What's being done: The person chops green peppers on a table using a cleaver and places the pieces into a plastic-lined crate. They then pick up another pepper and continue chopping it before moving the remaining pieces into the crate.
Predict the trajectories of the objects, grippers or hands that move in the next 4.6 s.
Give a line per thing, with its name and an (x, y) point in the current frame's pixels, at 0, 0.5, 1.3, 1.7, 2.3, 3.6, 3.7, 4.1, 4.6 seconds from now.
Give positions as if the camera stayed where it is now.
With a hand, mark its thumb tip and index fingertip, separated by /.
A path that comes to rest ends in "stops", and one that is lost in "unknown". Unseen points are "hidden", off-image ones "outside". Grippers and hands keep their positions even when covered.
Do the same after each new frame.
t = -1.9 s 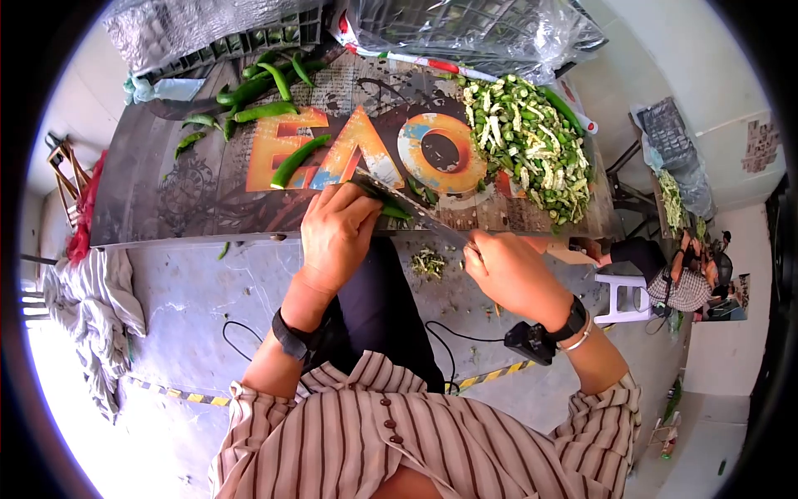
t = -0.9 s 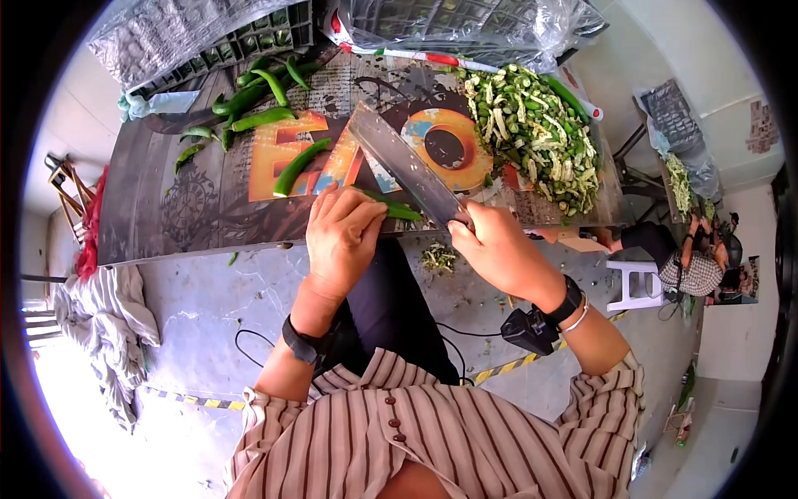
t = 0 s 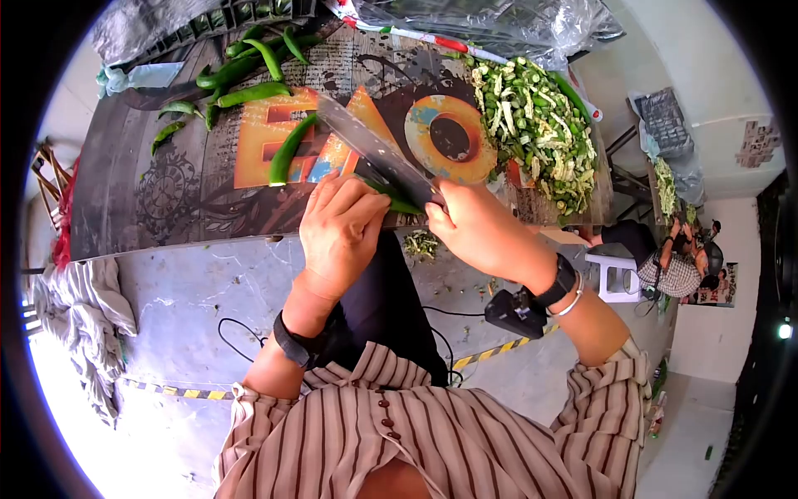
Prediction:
cleaver with reddish-brown handle: (382, 157) (407, 151) (388, 163) (369, 156) (492, 127) (413, 165) (411, 163) (405, 163) (402, 150)
left hand: (381, 206)/(381, 203) (381, 206)/(383, 202) (364, 202)/(365, 191) (371, 200)/(372, 194) (391, 205)/(391, 194) (385, 207)/(382, 197) stops
right hand: (428, 207)/(444, 210) (446, 216)/(464, 219) (434, 215)/(448, 212) (414, 209)/(431, 204) (499, 170)/(497, 183) (453, 228)/(467, 239) (447, 224)/(464, 231) (439, 217)/(458, 219) (427, 203)/(446, 208)

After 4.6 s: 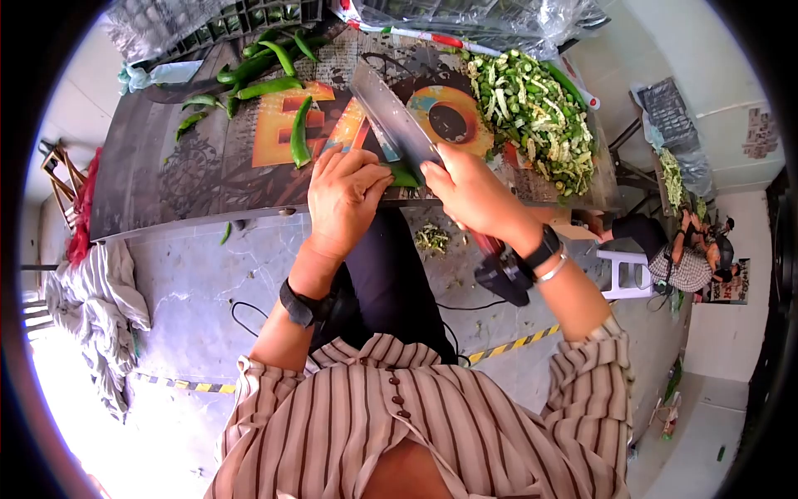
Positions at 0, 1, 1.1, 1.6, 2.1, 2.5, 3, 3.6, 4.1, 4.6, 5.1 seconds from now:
cleaver with reddish-brown handle: (399, 127) (398, 141) (392, 139) (389, 134) (418, 110) (396, 140) (387, 143) (379, 138) (379, 133) (386, 111) (392, 139)
green pepper strip: (400, 178) (396, 179) (396, 179) (393, 174) (393, 175) (391, 176) (386, 176) (386, 176) (382, 173) (386, 174) (389, 175)
left hand: (386, 179)/(385, 173) (385, 179)/(380, 173) (386, 180)/(382, 173) (383, 175)/(379, 168) (382, 177)/(378, 172) (383, 177)/(379, 170) (371, 177)/(371, 169) (371, 177)/(372, 173) (366, 169)/(367, 158) (370, 177)/(374, 166) (374, 175)/(377, 165)
right hand: (423, 173)/(442, 179) (434, 190)/(451, 199) (426, 185)/(444, 190) (423, 182)/(439, 183) (442, 160)/(450, 168) (431, 190)/(443, 198) (426, 186)/(445, 194) (413, 180)/(435, 185) (410, 179)/(431, 184) (414, 157)/(427, 167) (428, 187)/(438, 197)

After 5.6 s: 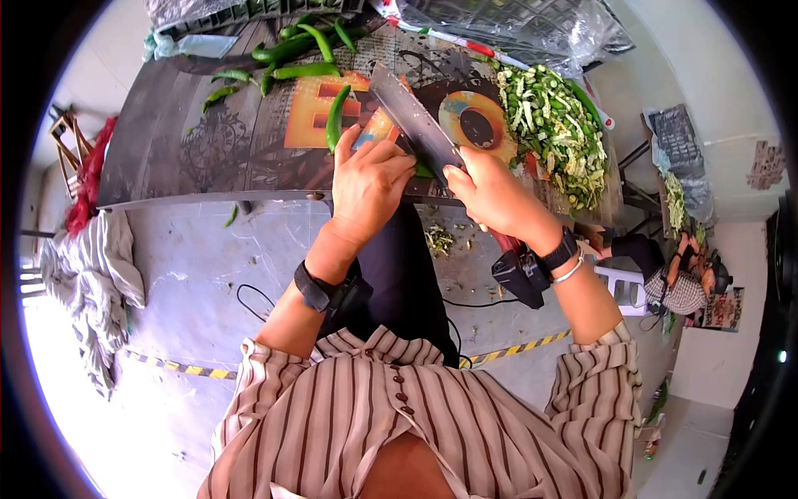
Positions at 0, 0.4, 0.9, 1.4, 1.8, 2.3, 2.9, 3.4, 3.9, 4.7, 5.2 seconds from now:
cleaver with reddish-brown handle: (418, 128) (420, 127) (436, 130) (425, 137) (419, 137) (433, 124) (414, 140) (420, 114) (416, 142) (424, 122) (424, 144)
right hand: (446, 171)/(463, 179) (446, 167)/(458, 177) (466, 181)/(471, 192) (455, 187)/(471, 198) (449, 183)/(465, 191) (461, 175)/(470, 186) (449, 188)/(467, 193) (446, 164)/(459, 176) (450, 195)/(468, 199) (444, 179)/(456, 186) (440, 203)/(455, 203)

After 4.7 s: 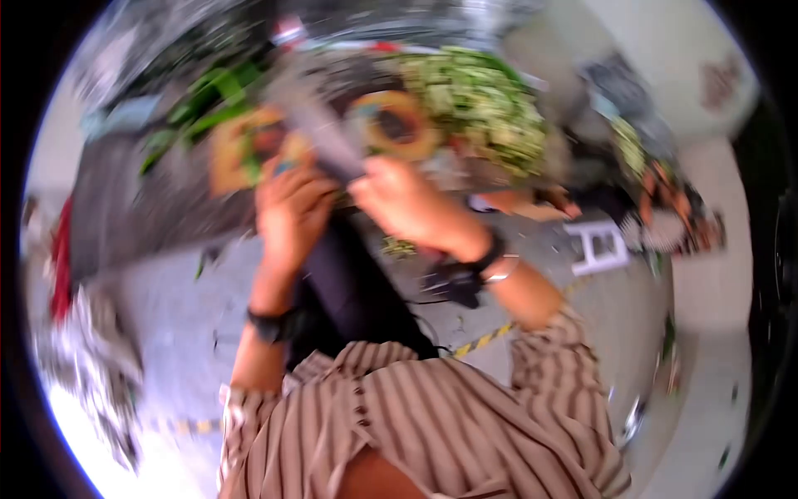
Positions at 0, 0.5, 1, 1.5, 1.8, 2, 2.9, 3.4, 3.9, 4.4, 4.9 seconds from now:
cleaver with reddish-brown handle: (324, 137) (330, 158) (296, 138) (450, 176) (438, 207) (423, 204) (394, 199) (390, 200) (390, 199) (405, 186) (532, 62)
small bunch of green pepper slices: (374, 162) (374, 162) (374, 162) (374, 162) (372, 167) (371, 165) (380, 157) (376, 160) (375, 160) (392, 144) (518, 28)
left hand: (328, 194)/(330, 189) (329, 194)/(328, 190) (328, 192)/(328, 189) (334, 194)/(335, 185) (343, 186)/(347, 158) (352, 181)/(352, 152) (376, 169)/(370, 156) (342, 142)/(358, 127) (337, 157)/(354, 136) (245, 164)/(243, 139) (244, 171)/(244, 147)
right hand: (355, 187)/(372, 189) (358, 210)/(376, 206) (329, 178)/(345, 177) (466, 210)/(467, 225) (455, 236)/(456, 250) (443, 231)/(445, 245) (414, 229)/(411, 238) (414, 229)/(413, 240) (413, 230)/(412, 242) (432, 218)/(436, 238) (553, 96)/(550, 118)

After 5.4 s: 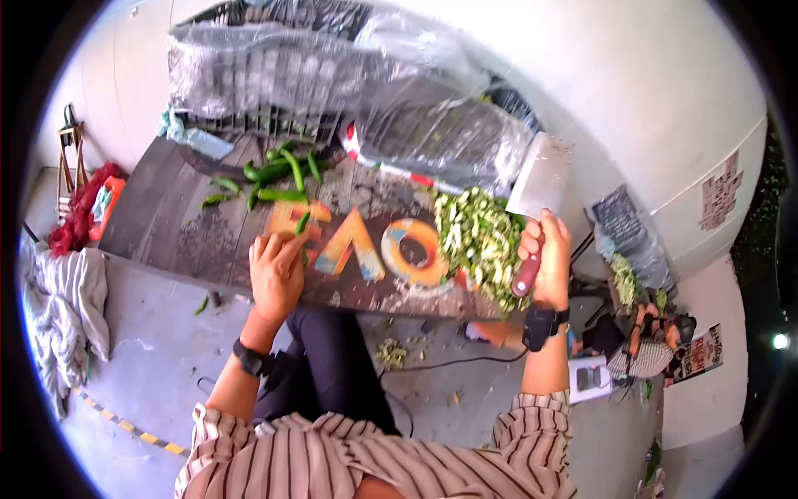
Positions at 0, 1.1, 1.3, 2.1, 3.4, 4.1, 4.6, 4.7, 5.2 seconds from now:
cleaver with reddish-brown handle: (540, 188) (390, 317) (436, 312) (387, 214) (588, 132) (585, 120) (542, 86) (532, 85) (487, 75)
clear plastic sheet: (418, 52) (418, 52) (418, 52) (418, 52) (418, 52) (420, 52) (371, 53) (350, 57) (364, 52)
large heap of green pepper slices: hidden hidden hidden hidden (524, 59) (524, 59) (524, 59) (524, 59) (489, 50)
left hand: (296, 251)/(304, 234) (297, 251)/(312, 239) (298, 251)/(312, 239) (288, 230)/(311, 215) (403, 146)/(423, 112) (404, 63)/(415, 60) (299, 29)/(308, 27) (273, 27)/(282, 23) (320, 35)/(322, 37)
right hand: (545, 210)/(542, 219) (402, 340)/(401, 343) (438, 333)/(437, 339) (394, 242)/(392, 250) (601, 152)/(595, 151) (591, 133)/(588, 130) (547, 94)/(543, 93) (537, 92)/(534, 92) (479, 76)/(481, 78)

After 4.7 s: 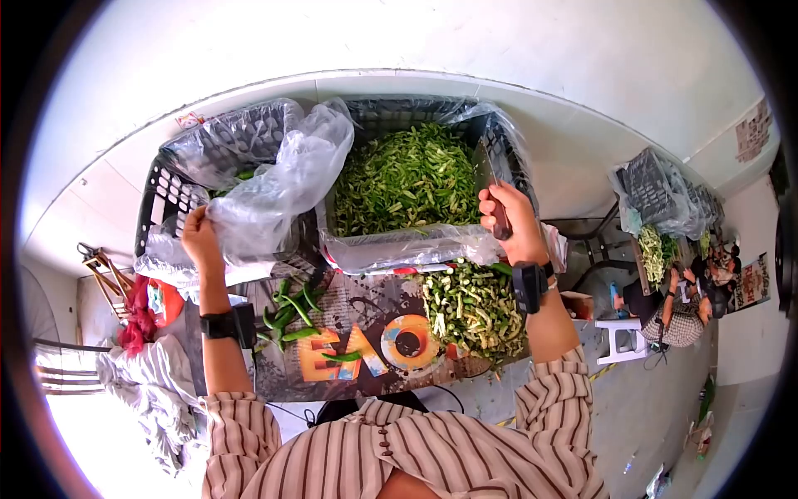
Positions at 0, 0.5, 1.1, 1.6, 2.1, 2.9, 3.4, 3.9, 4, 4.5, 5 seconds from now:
cleaver with reddish-brown handle: (487, 176) (426, 183) (482, 190) (426, 202) (481, 193) (523, 242) (551, 271) (562, 276) (559, 275) (599, 289) (491, 347)
clear plastic sheet: (289, 175) (297, 174) (312, 172) (314, 167) (285, 178) (308, 166) (305, 155) stops
small pale green pepper scrap: hidden hidden hidden hidden hidden hidden hidden hidden (376, 188) (357, 293) (326, 324)
large heap of green pepper slices: (405, 180) (410, 179) (407, 184) (426, 180) (413, 177) stops
left hand: (204, 216)/(207, 206) (244, 210)/(248, 205) (276, 222)/(283, 226) (285, 216)/(273, 225) (238, 217)/(245, 210) (301, 171)/(308, 158) (349, 203)/(346, 203) (364, 181)/(364, 185) (373, 184)/(376, 184) (351, 298)/(360, 282) (323, 320)/(331, 319)
right hand: (493, 186)/(490, 187) (417, 190)/(419, 191) (491, 207)/(486, 201) (451, 202)/(442, 206) (503, 204)/(496, 205) (552, 282)/(540, 268) (579, 312)/(564, 291) (583, 311)/(571, 292) (580, 310)/(568, 292) (581, 373)/(576, 349) (484, 392)/(486, 386)

